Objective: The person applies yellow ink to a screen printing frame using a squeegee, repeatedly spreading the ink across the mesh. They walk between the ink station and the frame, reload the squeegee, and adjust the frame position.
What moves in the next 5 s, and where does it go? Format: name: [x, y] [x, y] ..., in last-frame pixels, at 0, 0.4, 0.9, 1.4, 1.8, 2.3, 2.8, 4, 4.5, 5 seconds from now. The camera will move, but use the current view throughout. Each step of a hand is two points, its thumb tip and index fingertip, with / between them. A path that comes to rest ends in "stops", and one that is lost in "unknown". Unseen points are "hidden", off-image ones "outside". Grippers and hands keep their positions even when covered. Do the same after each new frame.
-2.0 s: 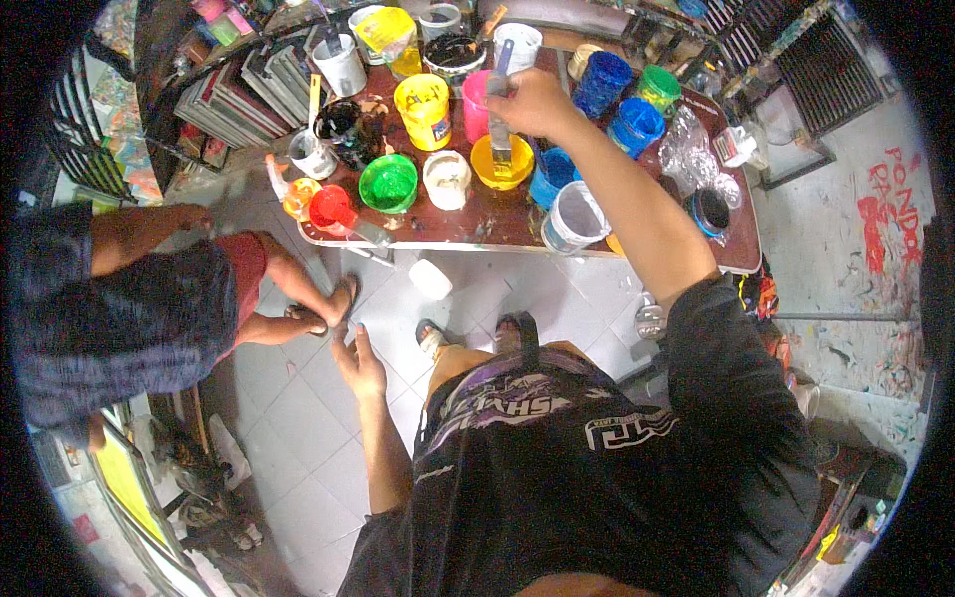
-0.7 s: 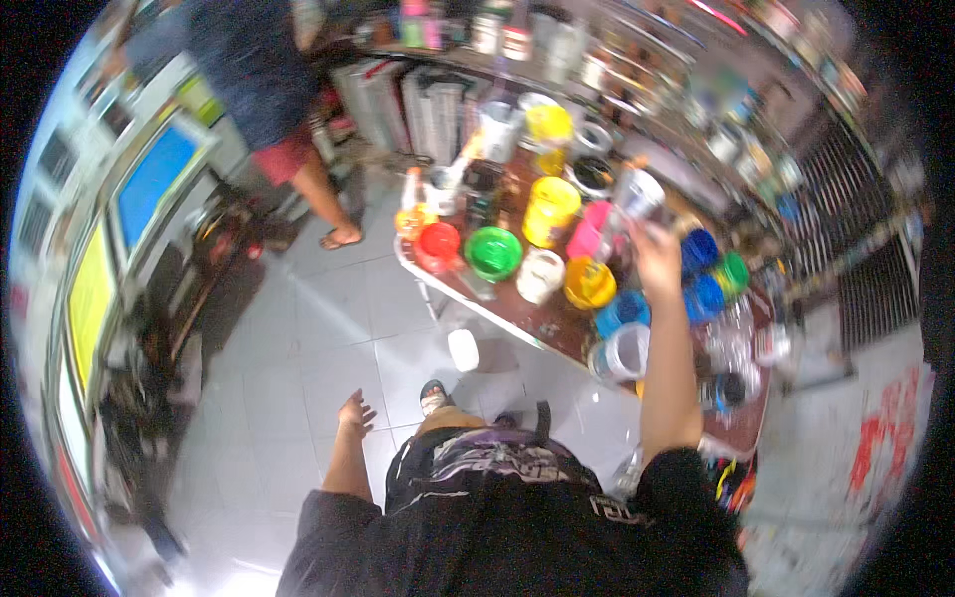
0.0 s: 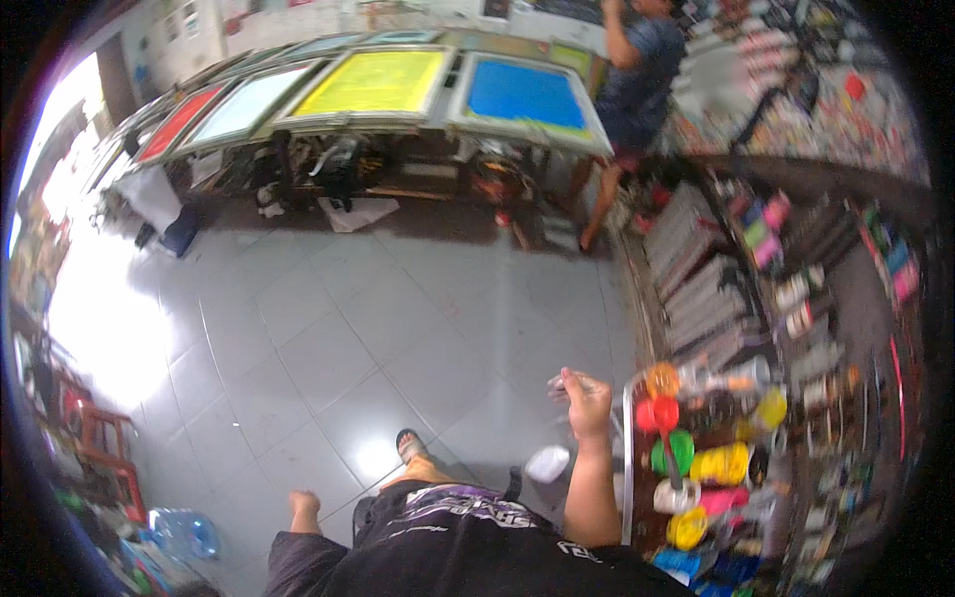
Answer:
red-inked printing screen: [178, 122] [178, 122] [178, 122] [178, 122] [178, 122] [178, 122] [178, 122] [164, 145] [165, 136] [168, 134]
left hand: [317, 505]/[308, 501] [299, 469]/[292, 471] [236, 387]/[264, 400] [187, 231]/[204, 213] [110, 258]/[129, 242] [106, 274]/[119, 274] [97, 266]/[108, 267] [109, 182]/[113, 184] stops
right hand: [562, 376]/[557, 377] [431, 276]/[432, 275] [353, 200]/[355, 201] [201, 237]/[188, 221] [173, 235]/[171, 231] [169, 190]/[170, 197] [152, 166]/[151, 171] [150, 170]/[150, 173] [153, 169]/[151, 175] [158, 162]/[157, 170]

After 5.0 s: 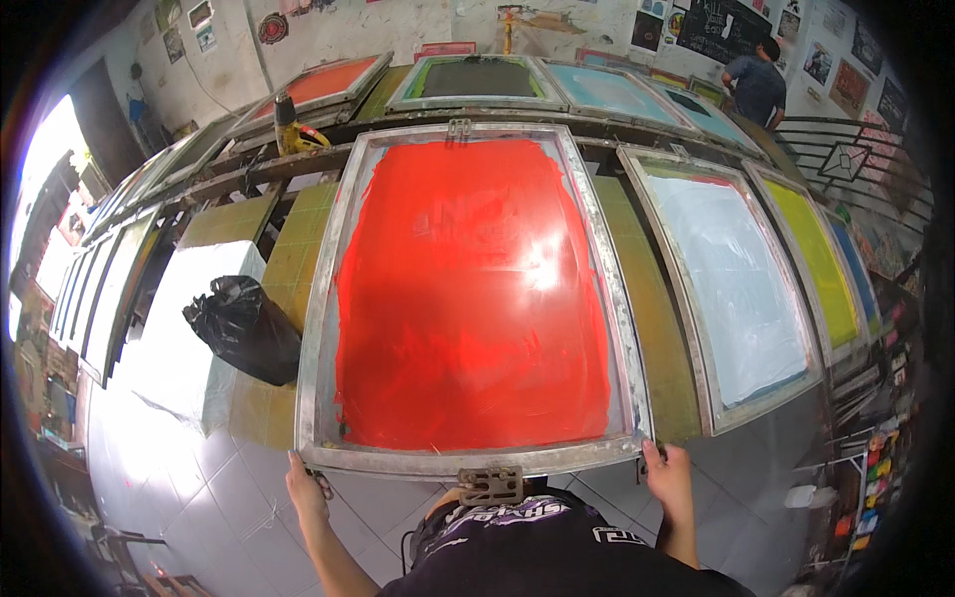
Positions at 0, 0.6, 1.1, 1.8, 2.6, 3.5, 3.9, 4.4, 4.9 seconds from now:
red-inked printing screen: [470, 287] [481, 286] [572, 317] [753, 279] stops
white-inked printing screen: [731, 284] [731, 284] [731, 284] [731, 284] [722, 304] [718, 301] [711, 295] [722, 285] [722, 285]
left hand: [287, 449]/[313, 469] [285, 442]/[313, 464] [398, 468]/[356, 457] [684, 376]/[676, 369] [682, 370]/[665, 353] [681, 361]/[658, 351] [742, 393]/[728, 383] [816, 398]/[807, 393] [825, 379]/[818, 387]
right hand: [647, 444]/[651, 460] [642, 449]/[643, 463] [733, 489]/[731, 493] [799, 484]/[800, 487] [811, 359]/[809, 348] [805, 366]/[807, 353] [840, 416]/[845, 406] [852, 432]/[851, 429] [863, 374]/[859, 373]

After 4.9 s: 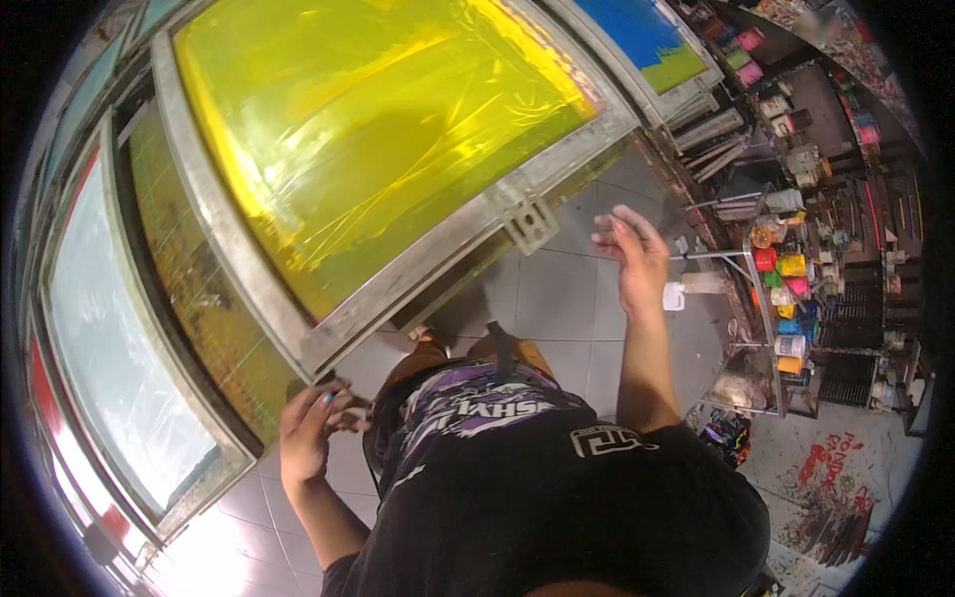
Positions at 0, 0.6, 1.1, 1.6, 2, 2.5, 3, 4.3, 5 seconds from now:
yellow-inked printing screen: [380, 127] [376, 85] [363, 82] [352, 86] [340, 88] [348, 88] [353, 88] [355, 56] [355, 56]
left hand: [325, 394]/[344, 386] [319, 402]/[331, 410] [255, 330]/[249, 337] [253, 323]/[256, 334] [242, 313]/[257, 321] [245, 330]/[260, 341] [228, 316]/[244, 336] [660, 84]/[637, 68] [637, 73]/[608, 78]
right hand: [619, 223]/[615, 209] [625, 135]/[625, 121] [577, 78]/[571, 80] [579, 77]/[581, 92] [579, 73]/[580, 85] [574, 81]/[572, 87] [566, 89]/[568, 96] [761, 227]/[757, 227] [739, 89]/[737, 85]

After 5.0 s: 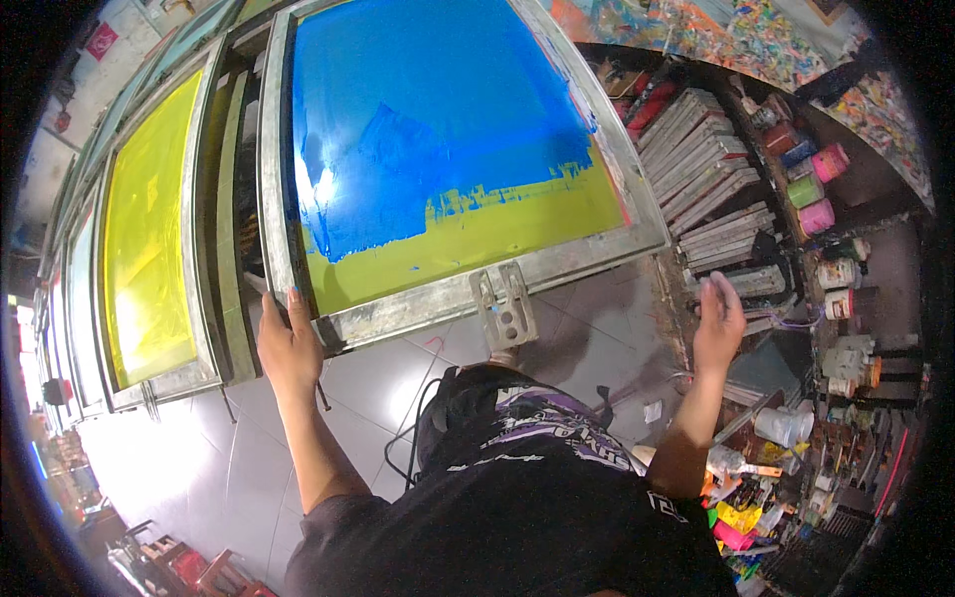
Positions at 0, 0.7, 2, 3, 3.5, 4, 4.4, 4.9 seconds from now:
blue-handled spatula with blue ink: hidden hidden hidden [698, 569] [698, 569] [696, 567] [701, 578] [705, 591]
blue-inked printing screen: [440, 142] [430, 119] [614, 356] stops
left hand: [292, 291]/[273, 290] [302, 331]/[274, 329] [679, 476]/[707, 455] [683, 556]/[698, 544] [688, 550]/[697, 537] [653, 594]/[658, 584] outside/[666, 588] [678, 593]/[685, 581]
right hand: [705, 286]/[714, 272] [653, 249]/[654, 238] outside outside outside [703, 583]/[711, 577] [714, 591]/[714, 588] outside

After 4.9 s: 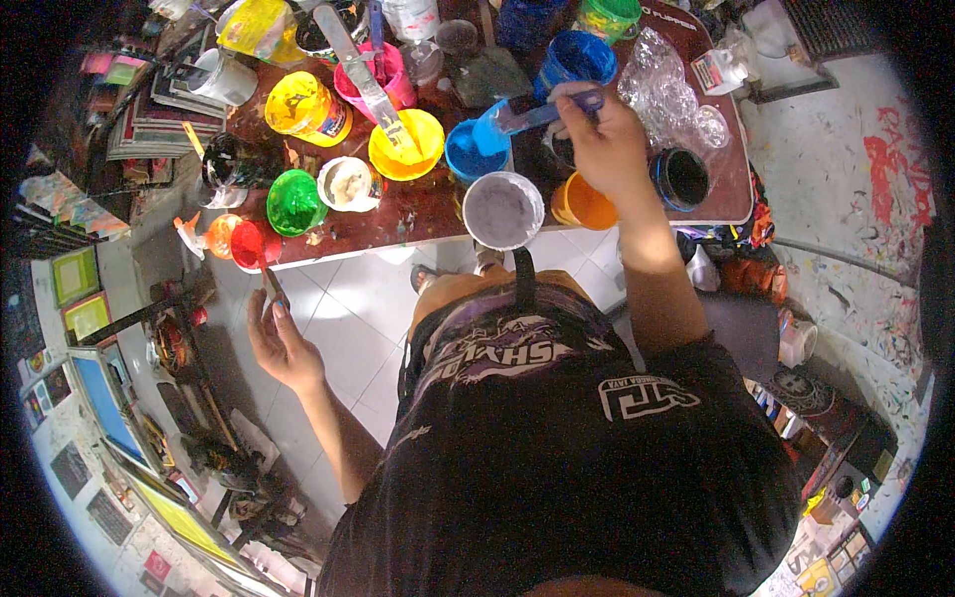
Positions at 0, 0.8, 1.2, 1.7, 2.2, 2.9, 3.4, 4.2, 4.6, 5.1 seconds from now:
blue-handled spatula with blue ink: [533, 116] [510, 136] [528, 126] [528, 126] [528, 126] [528, 126] hidden hidden hidden hidden
left hand: [275, 309]/[256, 293] [261, 320]/[243, 305] [254, 303]/[245, 285] [246, 284]/[244, 264] [417, 303]/[421, 296] [600, 339]/[605, 333] unknown
right hand: [561, 100]/[554, 96] [511, 129]/[517, 119] [582, 171]/[625, 141] [651, 434]/[664, 426] [622, 520]/[633, 515] [625, 538]/[628, 534] outside outside outside outside

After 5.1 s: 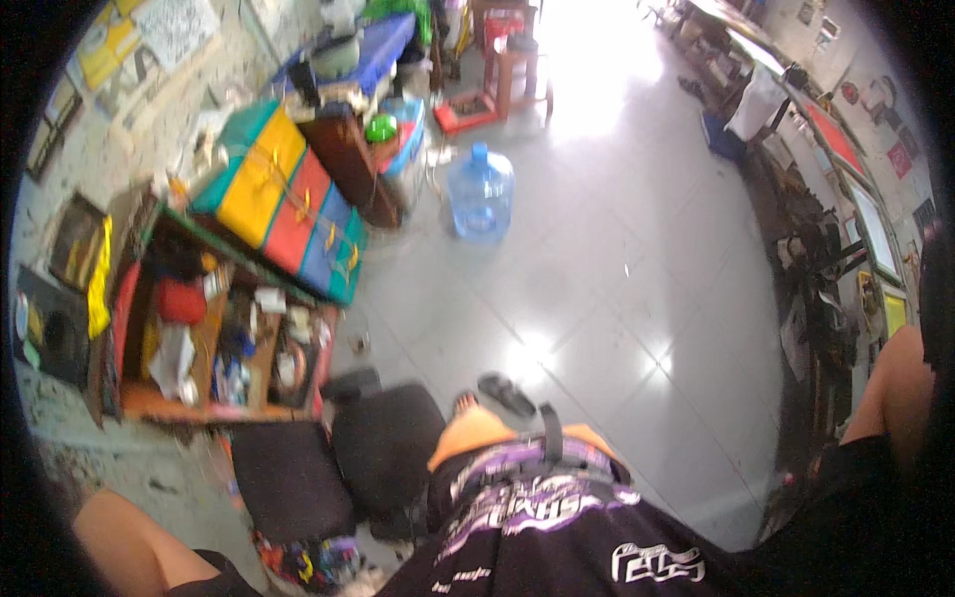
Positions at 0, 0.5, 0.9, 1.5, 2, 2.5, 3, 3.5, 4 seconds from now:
left hand: [93, 471]/[76, 445] outside [488, 160]/[485, 155] [535, 123]/[526, 134] [577, 72]/[573, 83] [556, 73]/[555, 84] [541, 28]/[543, 35] [524, 13]/[524, 18] outside
right hand: [850, 438]/[908, 279] [867, 182]/[866, 140] [731, 175]/[731, 180] [687, 174]/[686, 181] [702, 139]/[701, 143] [644, 56]/[646, 62] [649, 64]/[653, 68] [589, 6]/[590, 9] [606, 15]/[610, 20]

